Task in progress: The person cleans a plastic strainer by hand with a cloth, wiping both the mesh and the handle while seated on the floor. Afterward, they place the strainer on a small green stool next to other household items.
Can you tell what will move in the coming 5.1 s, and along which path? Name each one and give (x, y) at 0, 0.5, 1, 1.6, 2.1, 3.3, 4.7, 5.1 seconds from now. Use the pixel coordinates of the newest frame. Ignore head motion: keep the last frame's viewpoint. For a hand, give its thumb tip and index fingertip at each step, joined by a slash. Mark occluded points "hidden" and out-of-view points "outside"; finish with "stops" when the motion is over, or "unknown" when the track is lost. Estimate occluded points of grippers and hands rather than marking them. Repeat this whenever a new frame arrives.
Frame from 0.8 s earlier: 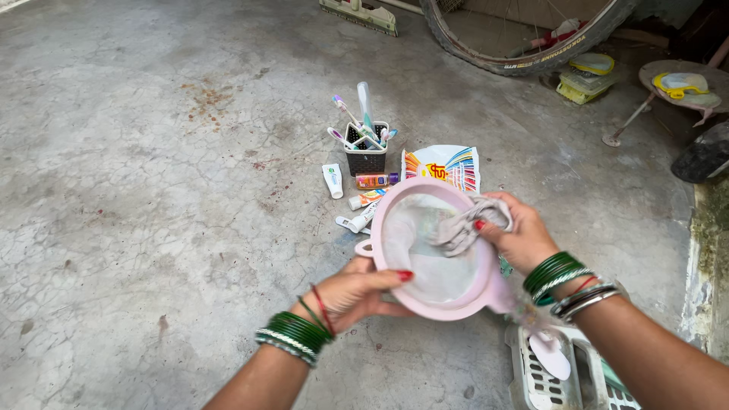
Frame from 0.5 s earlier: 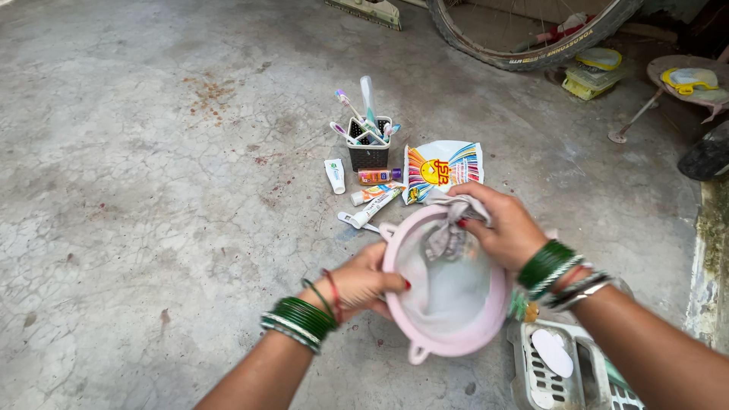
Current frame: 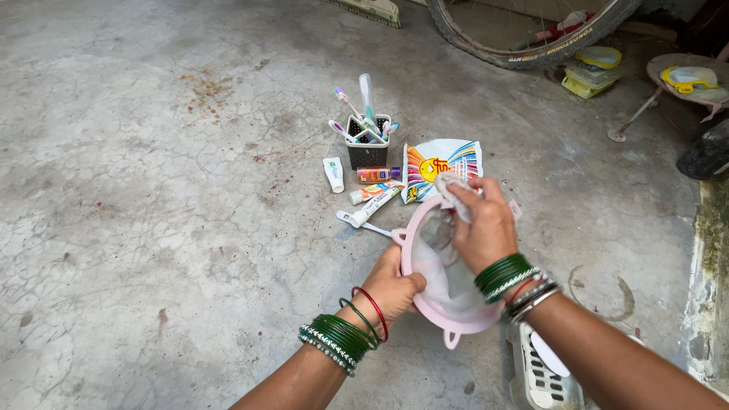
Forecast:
pink plastic mesh strainer: (453, 264) (450, 258) (507, 263) outside hidden hidden hidden hidden
light grey cloth: (452, 196) (449, 212) (663, 224) outside hidden hidden hidden hidden
left hand: (424, 279)/(424, 246) (420, 279)/(420, 249) (464, 277)/(472, 249) outside unknown
right hand: (458, 213)/(449, 183) (457, 227)/(445, 191) outside/(718, 194) outside unknown

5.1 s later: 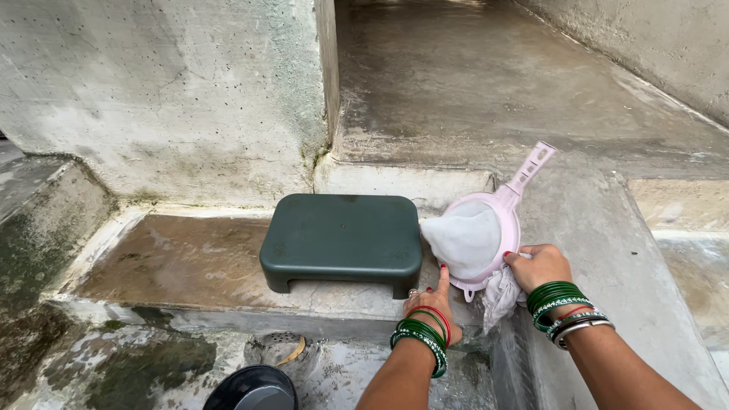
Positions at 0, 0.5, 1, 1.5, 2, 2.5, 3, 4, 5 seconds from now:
pink plastic mesh strainer: (477, 238) (460, 229) (449, 224) (449, 225) (452, 222) (450, 219) (456, 221) (446, 233) (446, 233)
light grey cloth: (500, 296) (485, 283) (480, 268) (481, 264) (487, 260) (485, 260) (486, 263) (486, 266) (473, 243)
left hand: (450, 333)/(441, 263) (439, 338)/(428, 270) (437, 335)/(422, 267) (436, 332)/(423, 269) (441, 330)/(423, 270) (442, 330)/(423, 269) (440, 331)/(423, 269) (438, 333)/(416, 273) (447, 332)/(428, 279)
right hand: (509, 256)/(521, 255) (492, 239)/(498, 236) (486, 227)/(493, 220) (490, 229)/(495, 222) (493, 224)/(501, 216) (491, 223)/(499, 217) (494, 226)/(504, 222) (501, 232)/(509, 231) (479, 204)/(479, 210)

